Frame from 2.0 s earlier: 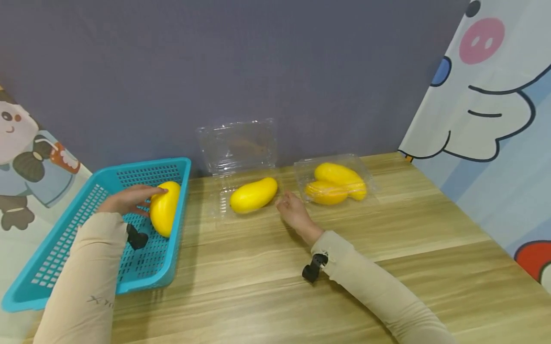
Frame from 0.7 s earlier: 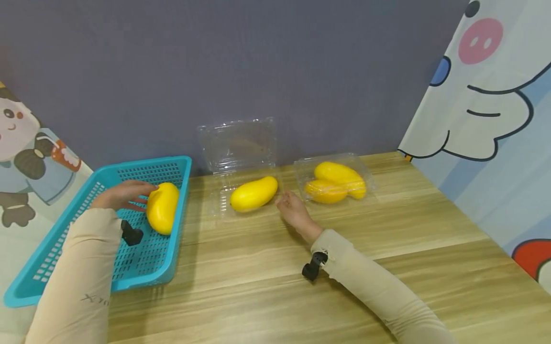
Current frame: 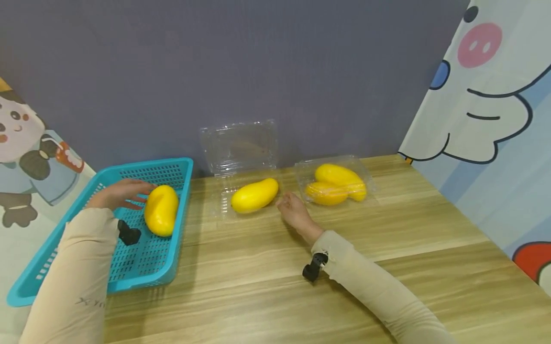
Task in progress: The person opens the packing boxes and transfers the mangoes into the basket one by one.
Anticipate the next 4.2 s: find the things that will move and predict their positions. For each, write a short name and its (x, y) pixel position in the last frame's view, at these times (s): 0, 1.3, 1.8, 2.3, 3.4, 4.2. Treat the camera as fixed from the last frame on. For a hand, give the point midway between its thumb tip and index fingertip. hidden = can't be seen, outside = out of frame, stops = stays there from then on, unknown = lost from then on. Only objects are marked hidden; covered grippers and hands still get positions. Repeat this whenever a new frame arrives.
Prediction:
left hand: (154, 186) (205, 156) (228, 157) (246, 161) (258, 179) (261, 186)

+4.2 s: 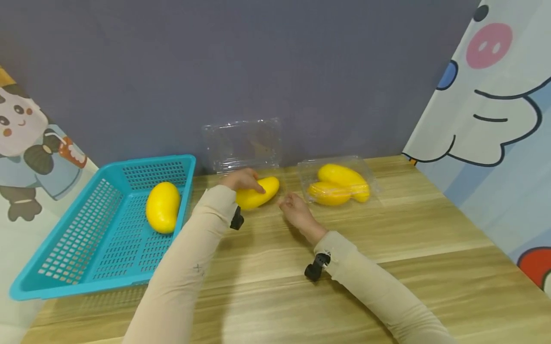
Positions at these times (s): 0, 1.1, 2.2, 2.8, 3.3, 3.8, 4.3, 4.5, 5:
yellow mango: (257, 193) (258, 195) (251, 184) (242, 175) (237, 172) (219, 168) (203, 171) (196, 171) (179, 171)
left hand: (263, 185) (267, 190) (261, 179) (252, 169) (246, 165) (228, 162) (210, 163) (202, 163) (184, 161)

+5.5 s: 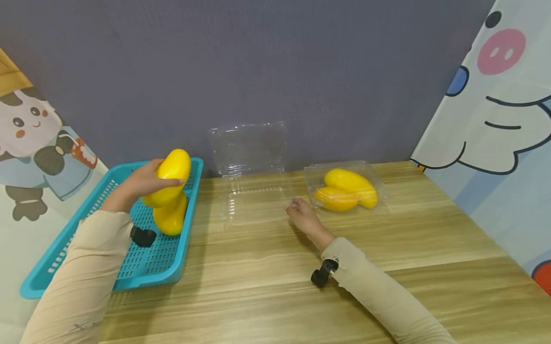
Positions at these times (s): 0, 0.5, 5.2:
yellow mango: (169, 179) (153, 185) (135, 217)
left hand: (172, 169) (157, 175) unknown

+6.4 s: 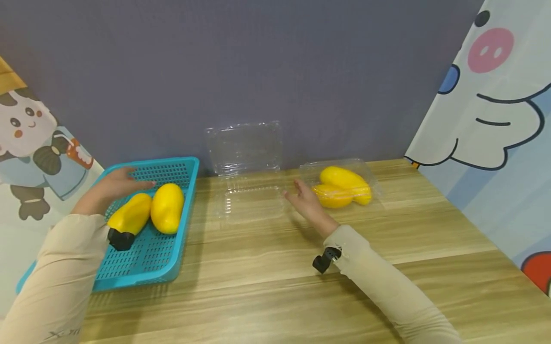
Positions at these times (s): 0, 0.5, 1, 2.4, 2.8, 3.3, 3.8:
left hand: (144, 174) (173, 165) (205, 164) (275, 176) (286, 183) (295, 188) (308, 192)
right hand: (291, 185) (304, 180) (336, 174) (389, 182) (381, 188) (376, 190) unknown

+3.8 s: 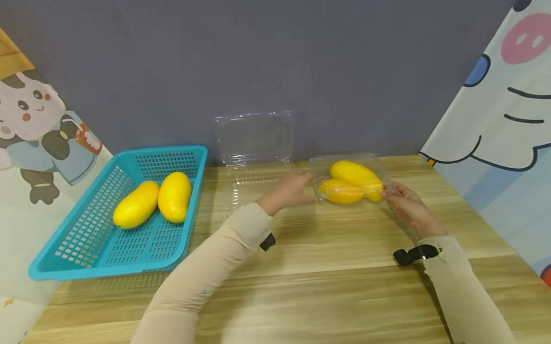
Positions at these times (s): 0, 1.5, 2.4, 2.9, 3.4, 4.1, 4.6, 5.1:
left hand: (319, 187) (340, 192) (337, 190) (342, 196) stops

